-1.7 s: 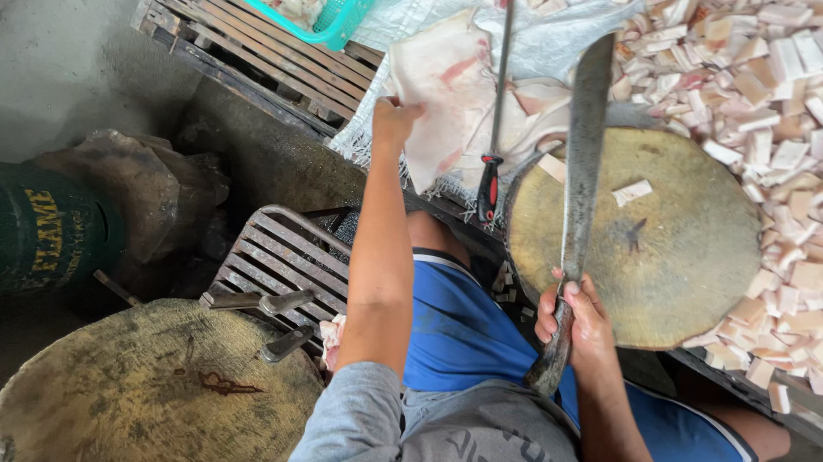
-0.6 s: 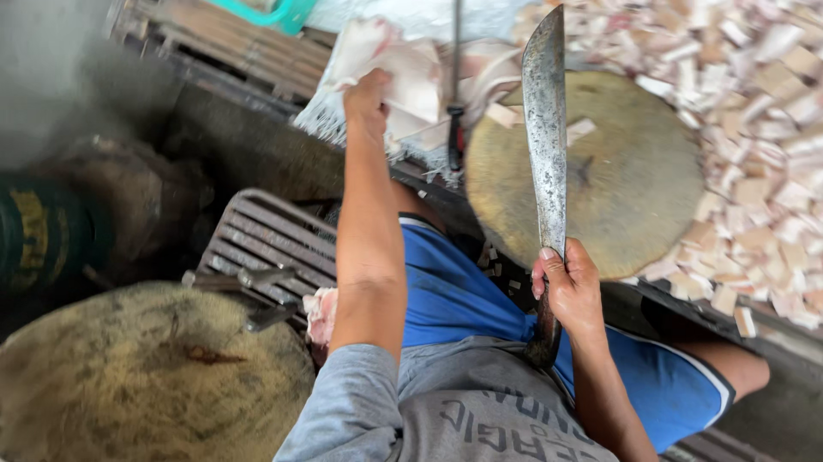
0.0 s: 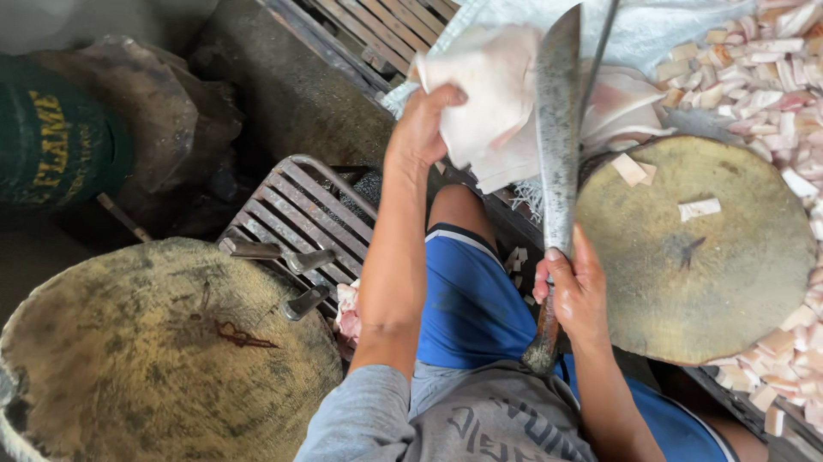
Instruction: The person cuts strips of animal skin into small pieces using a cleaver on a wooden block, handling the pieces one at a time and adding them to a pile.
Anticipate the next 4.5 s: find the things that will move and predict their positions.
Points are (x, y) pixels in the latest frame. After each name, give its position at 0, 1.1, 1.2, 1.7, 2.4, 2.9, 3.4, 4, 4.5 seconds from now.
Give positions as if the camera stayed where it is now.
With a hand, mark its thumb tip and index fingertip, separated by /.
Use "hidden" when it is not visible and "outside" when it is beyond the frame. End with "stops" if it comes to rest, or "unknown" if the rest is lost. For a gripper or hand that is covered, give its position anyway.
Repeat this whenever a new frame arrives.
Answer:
long steel cleaver: (557, 193) (572, 223) (575, 221) (589, 234) (607, 259) (608, 260) (587, 223) (588, 234) (590, 195)
large pale sheet of pork skin: (486, 96) (546, 166) (548, 164) (546, 161) (549, 158) (552, 152) (545, 155) (548, 155) (543, 176)
left hand: (460, 99)/(471, 81) (475, 157)/(471, 139) (474, 154)/(471, 139) (476, 141)/(476, 126) (548, 212)/(557, 190) (534, 182)/(529, 184) (542, 205)/(545, 193) (542, 192)/(538, 174) (530, 221)/(518, 213)
right hand: (550, 252)/(556, 219) (595, 307)/(603, 271) (598, 305)/(608, 267) (605, 325)/(611, 289) (635, 353)/(647, 313) (632, 353)/(646, 314) (605, 312)/(617, 272) (604, 326)/(617, 289) (604, 289)/(623, 253)

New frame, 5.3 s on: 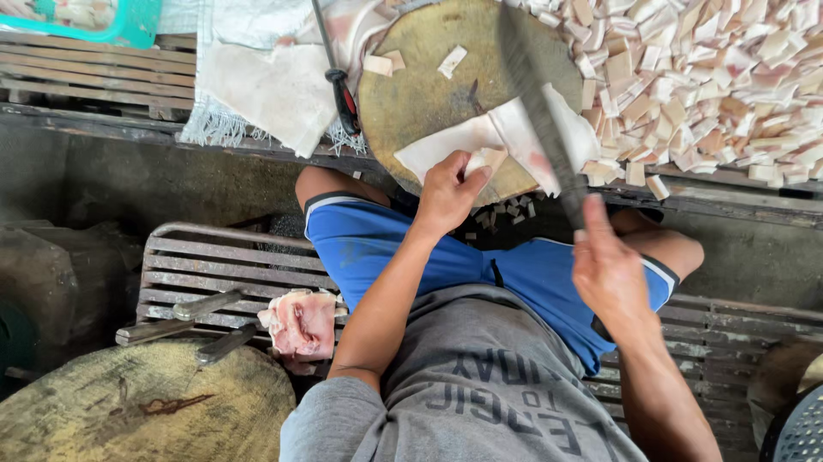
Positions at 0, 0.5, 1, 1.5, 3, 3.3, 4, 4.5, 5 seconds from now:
long steel cleaver: (553, 141) (528, 162) (634, 188) (632, 186) (581, 119) (592, 117) (577, 124) (575, 140) (679, 112)
large pale sheet of pork skin: (508, 139) (559, 131) (559, 131) (572, 130) (509, 138) (513, 135) (529, 136) (532, 114) (525, 113)
tan triangular piece of pork skin: hidden (460, 140) (460, 69) (471, 72) stops
left hand: (486, 167)/(475, 168) (451, 139)/(449, 139) (532, 110)/(510, 61) (565, 104)/(535, 79) (485, 151)/(468, 122) (492, 148)/(476, 123) (505, 167)/(486, 140) (504, 135)/(476, 105) (498, 121)/(470, 102)
right hand: (585, 239)/(597, 195) (562, 257)/(571, 212) (627, 251)/(657, 213) (623, 248)/(653, 211) (590, 199)/(606, 160) (599, 222)/(620, 182) (582, 200)/(600, 161) (579, 226)/(600, 185) (640, 228)/(681, 192)

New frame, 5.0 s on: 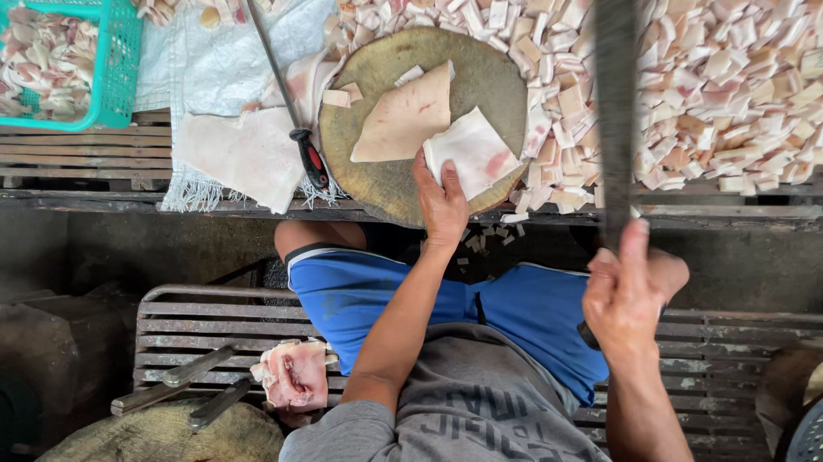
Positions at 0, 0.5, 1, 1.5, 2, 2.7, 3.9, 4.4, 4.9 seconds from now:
long steel cleaver: (616, 141) (543, 178) (549, 174) (555, 173) (522, 155) (543, 145) (522, 170) (552, 139) (532, 161)
large pale sheet of pork skin: (472, 154) (395, 102) (504, 122) (473, 129) (484, 152) (481, 153) (475, 167) (487, 154) (471, 154)
left hand: (451, 162)/(424, 146) (367, 112)/(344, 103) (490, 113)/(483, 98) (451, 130)/(440, 121) (466, 168)/(454, 162) (457, 169)/(444, 158) (452, 167)/(450, 159) (458, 164)/(453, 170) (448, 165)/(453, 158)
right hand: (598, 253)/(629, 217) (565, 262)/(576, 220) (563, 253)/(578, 214) (566, 247)/(582, 211) (550, 250)/(560, 209) (554, 224)/(555, 193) (549, 235)/(553, 197) (566, 232)/(582, 202) (551, 241)/(562, 203)

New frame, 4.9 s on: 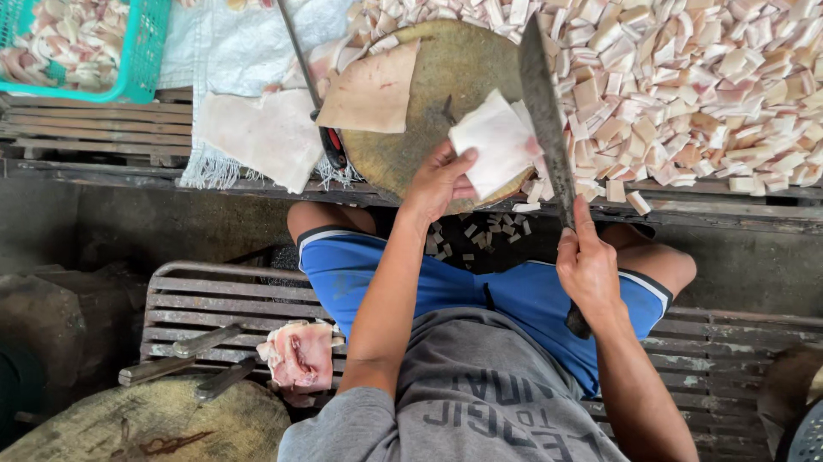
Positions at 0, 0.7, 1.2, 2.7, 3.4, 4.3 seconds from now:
long steel cleaver: (556, 154) (732, 171) (531, 154) (502, 152) (492, 175) (593, 142)
pale strip of pork skin: hidden hidden hidden (490, 171) (465, 182) (462, 183)
left hand: (471, 154)/(475, 148) (481, 165)/(473, 168) (480, 163)/(481, 155) (487, 154)/(476, 135) (442, 209)/(436, 180) (445, 199)/(444, 179)
right hand: (570, 234)/(583, 197) (664, 243)/(722, 221) (549, 227)/(559, 186) (534, 229)/(537, 188) (527, 249)/(526, 210) (578, 254)/(605, 224)

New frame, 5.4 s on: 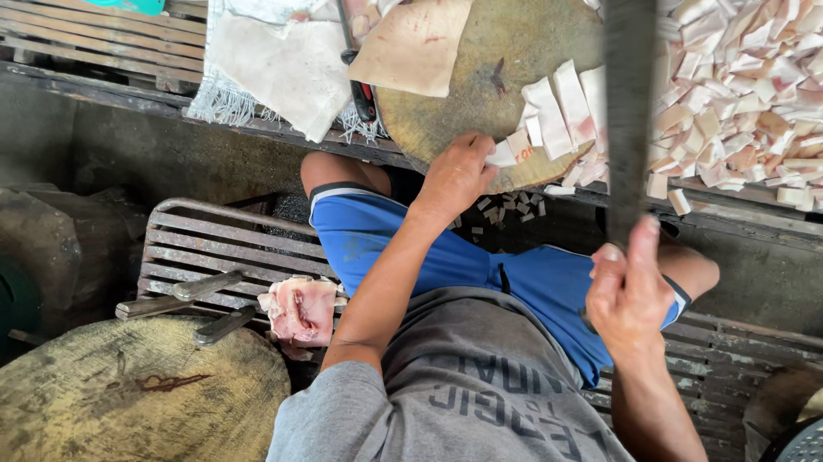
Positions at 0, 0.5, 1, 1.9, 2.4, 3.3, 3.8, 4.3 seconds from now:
long steel cleaver: (629, 135) (585, 158) (639, 170) (546, 176) (588, 152) (527, 179) (658, 129) (572, 148)
pale strip of pork skin: (548, 118) (548, 118) (557, 126) (442, 145) (501, 160) (485, 125) (527, 164) (518, 163)
left hand: (493, 171)/(487, 154) (501, 142)/(499, 135) (554, 102)/(555, 87) (431, 149)/(428, 137) (481, 157)/(482, 143) (455, 133)/(454, 113) (498, 187)/(497, 157) (501, 182)/(499, 160)
right hand: (610, 256)/(645, 220) (592, 244)/(610, 197) (626, 241)/(655, 196) (577, 267)/(585, 222) (599, 244)/(613, 203) (562, 256)/(566, 218) (651, 238)/(683, 192) (599, 251)/(611, 212)

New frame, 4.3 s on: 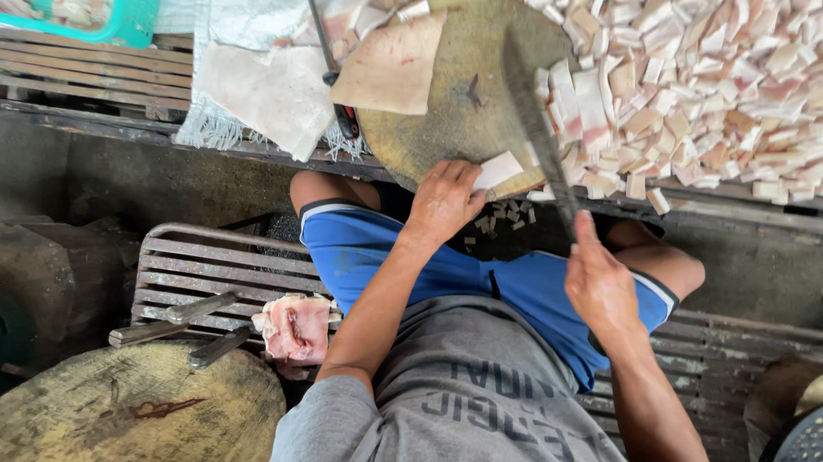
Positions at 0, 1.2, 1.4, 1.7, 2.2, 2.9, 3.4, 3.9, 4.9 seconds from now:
long steel cleaver: (547, 154) (602, 139) (609, 135) (569, 163) (637, 161) (527, 212) (564, 149) (523, 164) (598, 138)
pale strip of pork skin: (564, 101) (564, 101) (564, 101) (564, 101) (582, 108) (483, 34) (510, 165) (505, 167) (495, 168)
left hand: (481, 190)/(478, 169) (497, 186)/(485, 170) (498, 193)/(480, 173) (493, 153)/(494, 141) (574, 75)/(575, 66) (463, 25)/(470, 17) (483, 176)/(480, 168) (472, 190)/(473, 159) (480, 186)/(479, 165)
right hand: (580, 253)/(587, 214) (609, 250)/(635, 216) (580, 253)/(599, 220) (587, 247)/(601, 201) (621, 237)/(653, 195) (560, 289)/(569, 246) (587, 233)/(596, 196) (568, 257)/(571, 216) (580, 252)/(616, 224)

